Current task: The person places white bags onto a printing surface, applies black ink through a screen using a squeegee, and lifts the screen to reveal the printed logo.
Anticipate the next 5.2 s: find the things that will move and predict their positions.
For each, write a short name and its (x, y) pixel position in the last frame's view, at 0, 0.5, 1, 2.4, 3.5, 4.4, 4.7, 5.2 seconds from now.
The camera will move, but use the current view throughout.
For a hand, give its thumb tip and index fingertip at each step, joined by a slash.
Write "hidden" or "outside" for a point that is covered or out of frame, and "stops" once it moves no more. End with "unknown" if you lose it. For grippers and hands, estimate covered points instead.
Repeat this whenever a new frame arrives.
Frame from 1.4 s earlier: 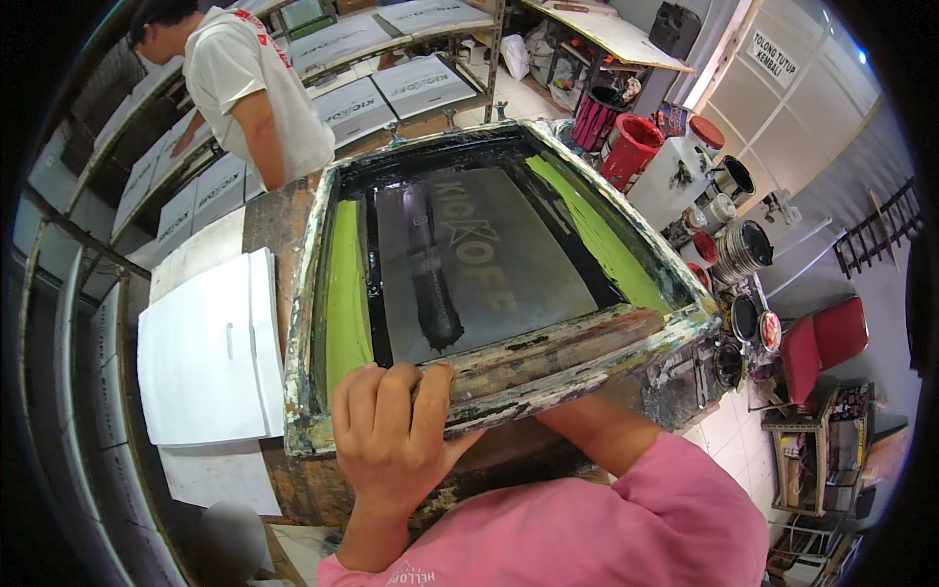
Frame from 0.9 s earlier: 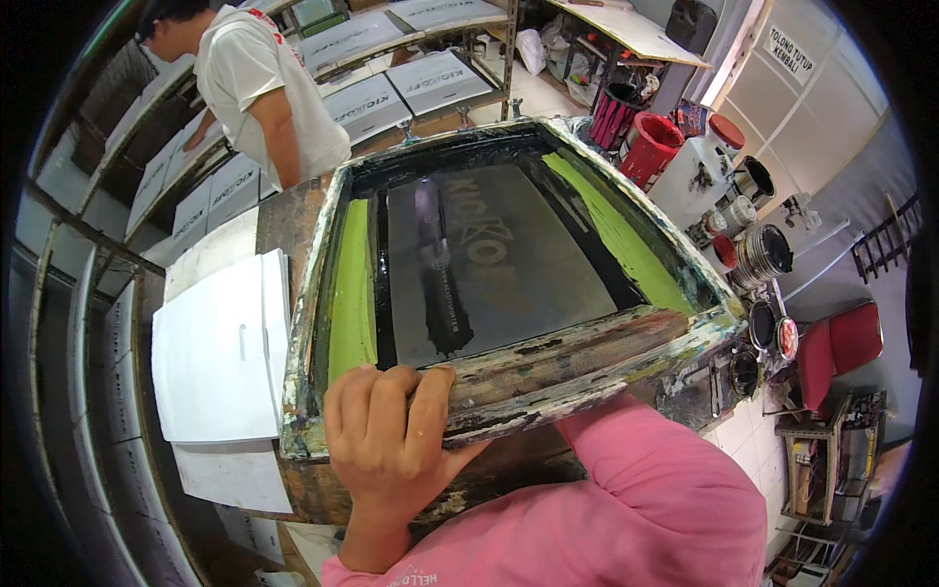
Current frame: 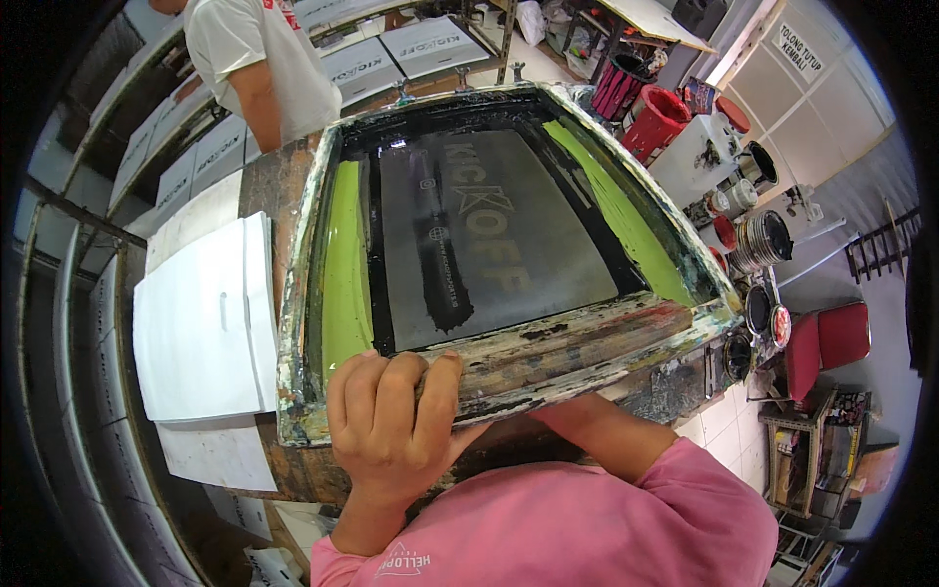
screen printing frame: (481, 242) (488, 240) (499, 239) (512, 273) (475, 260) (479, 257) (483, 256) (476, 265)
wooden squeegee: (555, 349) (559, 342) (556, 339) (541, 325) (459, 135) (512, 358) (511, 367) (462, 206)
left hand: (499, 402)/(442, 361) (499, 401)/(437, 355) (486, 401)/(435, 354) (476, 371)/(438, 283) (395, 453)/(412, 413) (377, 438)/(417, 403) (359, 441)/(414, 398) (366, 471)/(420, 419)
right hand: (511, 358)/(487, 336) (474, 274)/(466, 259) (479, 275)/(473, 259) (528, 348)/(564, 303) (452, 147)/(439, 132) (485, 380)/(499, 354) (483, 388)/(496, 362) (441, 225)/(450, 205)

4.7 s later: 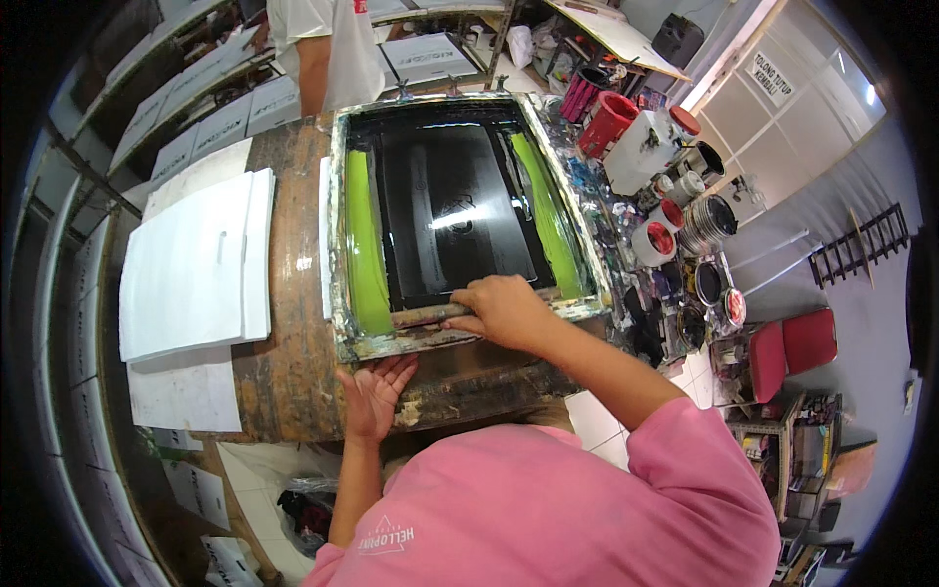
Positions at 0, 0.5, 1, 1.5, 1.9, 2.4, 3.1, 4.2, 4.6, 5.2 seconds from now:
screen printing frame: (458, 213) (451, 227) (451, 228) (460, 213) (475, 152) (467, 60) (433, 72) (451, 220) (452, 227) (470, 208)
wooden squeegee: (477, 307) (443, 180) (430, 130) (479, 297) (487, 126) (479, 28) (465, 27) (468, 280) (437, 144) (495, 282)
white plastic bag: (482, 291) (482, 291) (482, 291) (482, 291) (482, 291) (454, 222) (361, 238) (245, 162) stops
left hand: (332, 370)/(387, 342) (336, 399)/(391, 363) (309, 403)/(371, 365) (318, 383)/(380, 353) (316, 305)/(351, 232) (423, 330)/(365, 294) (240, 301)/(219, 272) (322, 377)/(378, 360) (309, 395)/(362, 364) (287, 377)/(351, 346)
right hand: (451, 323)/(464, 304) (424, 195)/(433, 179) (406, 139)/(420, 128) (454, 312)/(472, 287) (445, 137)/(479, 121) (435, 2)/(490, 49) (440, 21)/(477, 21) (451, 299)/(453, 273) (412, 156)/(425, 144) (464, 297)/(476, 268)

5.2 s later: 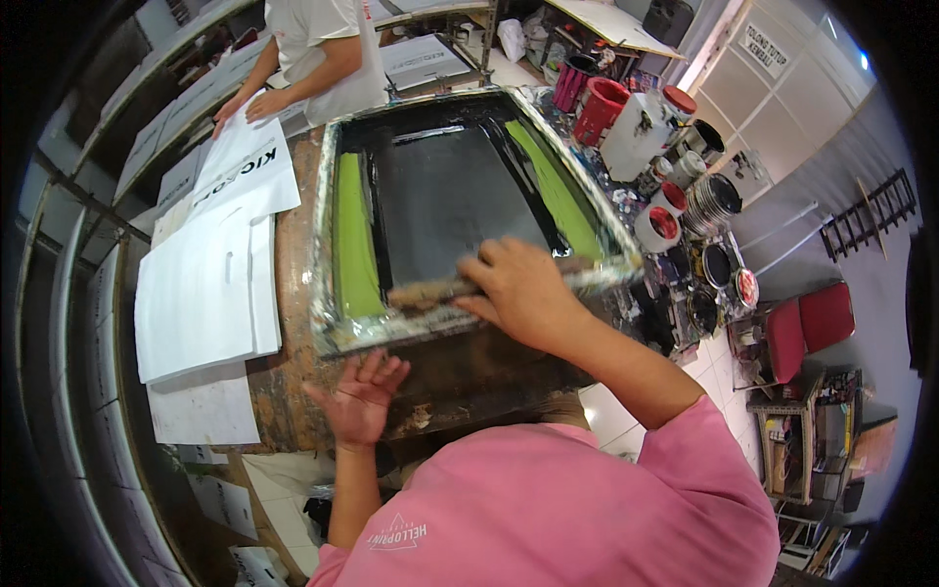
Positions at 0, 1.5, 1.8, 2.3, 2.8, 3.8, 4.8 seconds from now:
screen printing frame: (458, 208) (376, 98) (379, 116) (442, 213) (445, 228) (451, 204) (386, 50)
wooden squeegee: (487, 280) (427, 40) (429, 62) (460, 221) (420, 140) (477, 272) (396, 16)
white plastic bag: hidden (312, 263) (235, 283) (225, 274) stops
white plastic bag: hidden (456, 188) (456, 188) hidden hidden hidden (433, 193)
left hand: (295, 386)/(353, 352) (207, 325)/(187, 298) (167, 306)/(139, 294) (331, 369)/(377, 344) (338, 388)/(378, 367) (291, 381)/(350, 337) (336, 268)/(317, 247)
right hand: (457, 298)/(468, 268) (393, 44)/(437, 31) (397, 57)/(434, 24) (460, 234)/(447, 215) (401, 152)/(410, 139) (443, 294)/(459, 267) (367, 5)/(429, 31)

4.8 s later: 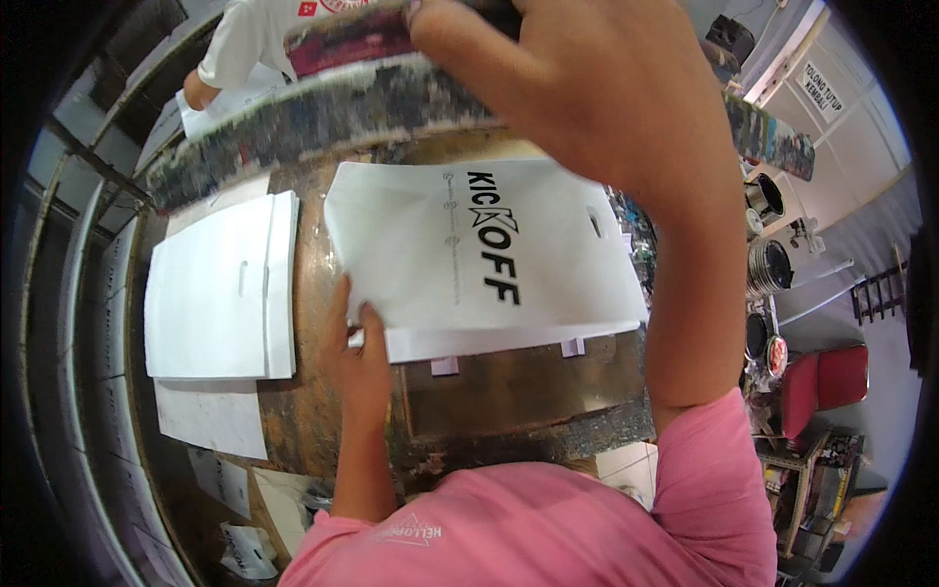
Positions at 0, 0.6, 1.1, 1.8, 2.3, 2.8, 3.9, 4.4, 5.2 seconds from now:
screen printing frame: (455, 88) (420, 173) (476, 250) (488, 256) (481, 253) (475, 219) (436, 146) (453, 264) (492, 265)
wooden squeegee: (477, 32) (466, 111) (511, 371) (476, 166) (519, 362) (533, 158) (487, 66) (510, 308) (477, 170)
white plastic bag: (484, 247) (262, 297) (228, 300) (228, 300) (228, 300) (228, 300) (228, 300) (228, 300) hidden
white plastic bag: (491, 340) (491, 340) hidden hidden hidden (487, 286) (305, 298) (233, 302) (233, 302)
left hand: (363, 309)/(342, 281) (178, 325)/(154, 304) (358, 399)/(419, 376) (354, 427)/(412, 400) (350, 419)/(409, 395) (441, 365)/(391, 315) (197, 342)/(179, 307) (314, 414)/(356, 349) (345, 406)/(377, 393)
right hand: (430, 8)/(524, 63) (462, 111)/(512, 52) (496, 390)/(507, 362) (451, 183)/(464, 167) (499, 374)/(513, 349) (468, 163)/(530, 149) (457, 69)/(515, 56) (517, 328)/(511, 283) (449, 183)/(466, 168)

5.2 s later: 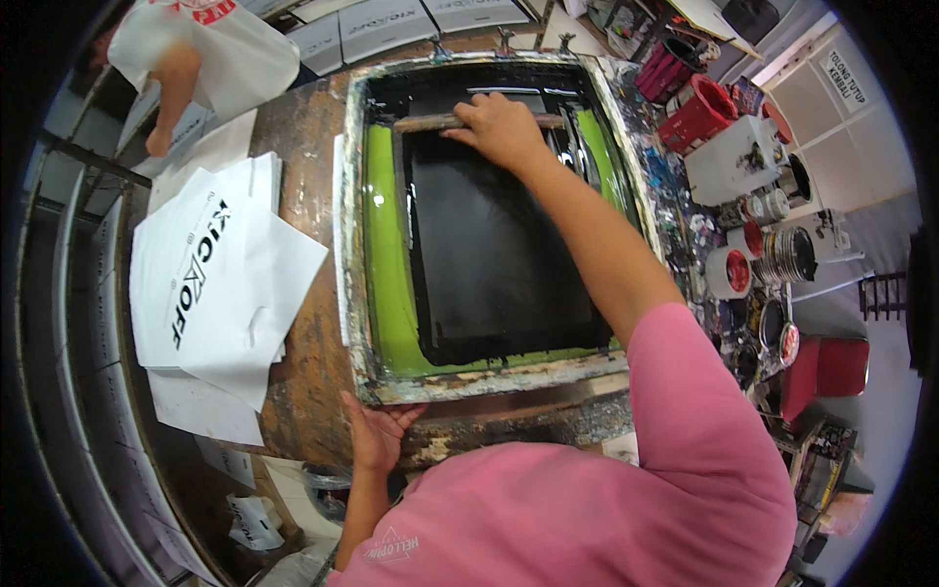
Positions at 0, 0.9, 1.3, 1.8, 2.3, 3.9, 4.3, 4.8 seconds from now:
screen printing frame: (496, 227) (520, 244) (531, 198) outside (547, 105) (502, 227) (491, 229) (500, 219)
wooden squeegee: (478, 122) (535, 338) (580, 122) outside outside (513, 345) (475, 139) (526, 310)
white plastic bag: hidden hidden (488, 248) (498, 203) (308, 263) (225, 266) stops
left hand: (339, 392)/(374, 370) (287, 414)/(356, 370) (439, 343)/(378, 298) (384, 261)/(357, 227) (184, 336)/(164, 309) (336, 396)/(406, 370) (336, 416)/(399, 380) (334, 405)/(398, 376)
right hand: (447, 137)/(466, 119) (489, 355)/(517, 328) (462, 152)/(547, 86) unknown

